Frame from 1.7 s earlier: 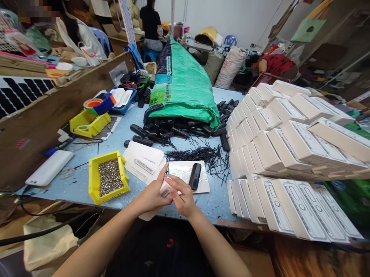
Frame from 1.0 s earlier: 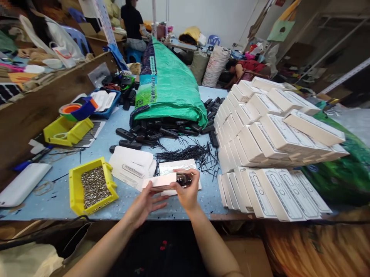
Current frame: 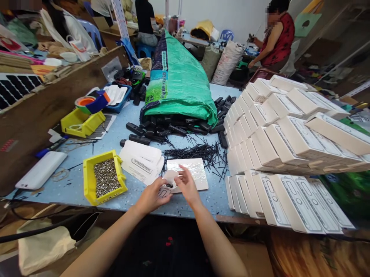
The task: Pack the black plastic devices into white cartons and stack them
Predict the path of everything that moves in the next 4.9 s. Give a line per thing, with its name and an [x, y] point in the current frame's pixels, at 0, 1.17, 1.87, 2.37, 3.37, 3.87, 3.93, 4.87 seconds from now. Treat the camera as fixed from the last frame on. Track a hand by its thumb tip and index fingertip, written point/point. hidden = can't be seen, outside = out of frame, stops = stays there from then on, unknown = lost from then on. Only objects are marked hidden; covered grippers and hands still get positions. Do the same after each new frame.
white carton: [167, 185] [338, 208] stops
black plastic device: [223, 138] [223, 138] [220, 134] [185, 174] [197, 179] [188, 173] [188, 173] [191, 171]
white carton: hidden hidden hidden [141, 161] [140, 159] [142, 158] [142, 158] [151, 191]
right hand: [173, 180]/[172, 172] [314, 187]/[331, 176] [215, 140]/[222, 137] [192, 165]/[193, 163] [186, 173]/[189, 171] [189, 164]/[192, 159] [189, 164]/[191, 159] [163, 194]/[167, 194]

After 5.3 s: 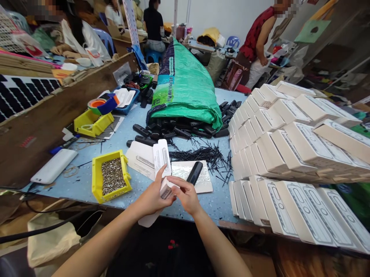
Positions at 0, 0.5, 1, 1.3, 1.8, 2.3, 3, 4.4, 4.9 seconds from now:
black plastic device: [194, 173] [194, 173] [197, 176] [194, 180] [169, 188] [171, 186] hidden hidden hidden
white carton: [160, 197] [161, 195] [149, 179] [171, 180] [169, 187] [168, 187] [161, 180] [169, 191] [294, 198]
thin black stick: hidden hidden hidden hidden hidden [214, 173] [194, 185] hidden hidden
left hand: [173, 197]/[166, 165] [172, 198]/[170, 167] [145, 170]/[147, 165] [165, 182]/[166, 177] [173, 195]/[168, 176] [172, 195]/[167, 171] [167, 183]/[162, 170] [172, 185]/[166, 167] [116, 171]/[116, 167]
right hand: [171, 188]/[166, 180] [170, 187]/[166, 179] [193, 179]/[195, 171] [180, 188]/[193, 174] [219, 176]/[215, 176] [213, 174]/[211, 173] [188, 186]/[186, 184] [163, 208]/[178, 174] [287, 199]/[296, 189]

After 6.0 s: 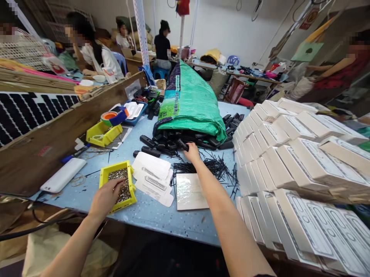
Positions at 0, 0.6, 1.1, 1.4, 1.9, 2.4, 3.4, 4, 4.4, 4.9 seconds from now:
white carton: [154, 186] [154, 186] [154, 186] [154, 186] [154, 186] [158, 191] [169, 206] [163, 205] [179, 195] [174, 198]
black plastic device: [183, 145] [186, 190] [205, 189] [195, 189] [192, 194] [205, 188] [203, 183] [202, 186] [201, 192] [175, 198]
left hand: [123, 183]/[124, 179] [162, 189]/[162, 187] [172, 195]/[173, 193] [177, 200]/[173, 193] [175, 205]/[173, 207] [150, 193]/[159, 181] [177, 212]/[172, 181] [158, 189]/[158, 179] [170, 195]/[174, 197] [175, 209]/[171, 189]
right hand: [185, 151]/[186, 144] [186, 194]/[185, 183] [209, 183]/[209, 182] [200, 180]/[200, 181] [194, 184]/[196, 185] [199, 180]/[201, 178] [178, 202]/[171, 191] [207, 192]/[197, 185] [191, 194]/[202, 189] [225, 190]/[222, 190]

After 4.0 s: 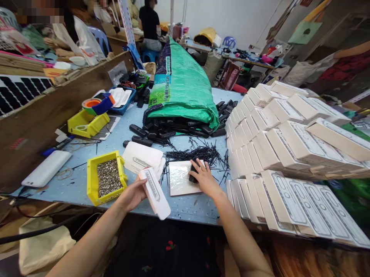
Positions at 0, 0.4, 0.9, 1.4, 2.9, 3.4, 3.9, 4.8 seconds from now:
white carton: [154, 193] [171, 183] [166, 186] [169, 187] outside [348, 214] [344, 209] [344, 209]
black plastic device: [194, 172] [190, 178] [167, 186] [171, 184] hidden hidden hidden hidden
left hand: [149, 178]/[149, 168] [162, 183]/[166, 185] [167, 196]/[163, 178] [168, 195]/[169, 171] unknown
right hand: [198, 178]/[189, 173] [181, 181]/[192, 176] [216, 175]/[214, 175] [204, 172]/[199, 168] [365, 215]/outside [342, 206]/[339, 199] [184, 154]/[182, 145] [190, 171]/[194, 165]

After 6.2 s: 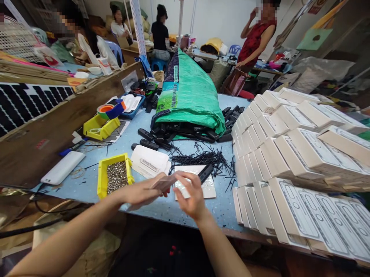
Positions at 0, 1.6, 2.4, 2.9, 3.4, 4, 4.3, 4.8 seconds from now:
black plastic device: [204, 174] [200, 177] [170, 197] [175, 191] hidden hidden hidden hidden
white carton: [160, 185] [161, 203] [170, 197] [175, 191] [170, 190] [182, 199] [331, 214] [332, 216]
thin black stick: hidden hidden [213, 170] [195, 178] hidden hidden hidden hidden
left hand: [159, 192]/[167, 188] [163, 186]/[160, 171] [173, 204]/[167, 184] [175, 201]/[172, 176] [176, 197]/[168, 172] [163, 187]/[158, 168] [124, 173]/[125, 175] [124, 178]/[124, 178]
right hand: [179, 186]/[179, 174] [203, 184]/[193, 175] [212, 176]/[208, 171] [196, 180]/[197, 173] [172, 189]/[168, 183] [183, 220]/[195, 187] [328, 221]/[349, 205] [167, 147]/[167, 142]

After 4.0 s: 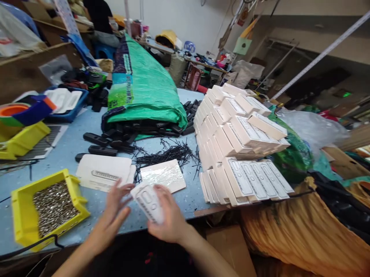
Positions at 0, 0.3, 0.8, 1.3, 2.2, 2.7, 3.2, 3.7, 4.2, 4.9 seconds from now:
white carton: [148, 202] [258, 176] stops
black plastic device: hidden [124, 146] [124, 145] [162, 172] [160, 183] [161, 174] [161, 174] [161, 174] [161, 174] [156, 188]
white carton: [105, 171] [105, 171] [105, 171] [105, 171] [104, 171] [108, 200] [121, 202] [126, 206] [122, 209] [109, 187]
left hand: [125, 196]/[117, 176] [70, 195]/[72, 196] [68, 201]/[70, 201] [119, 195]/[120, 193] [112, 191]/[121, 176] [116, 204]/[121, 198] [126, 224]/[123, 188] [138, 219]/[139, 196] [141, 210]/[134, 177] [101, 183]/[107, 178]
right hand: [153, 223]/[161, 186] [258, 182]/[267, 167] [129, 150]/[128, 144] [154, 169]/[157, 164] [156, 183]/[159, 183] [141, 193]/[137, 180] [132, 206]/[138, 207] [144, 192]/[137, 182] [134, 201]/[126, 192] [160, 191]/[157, 184]

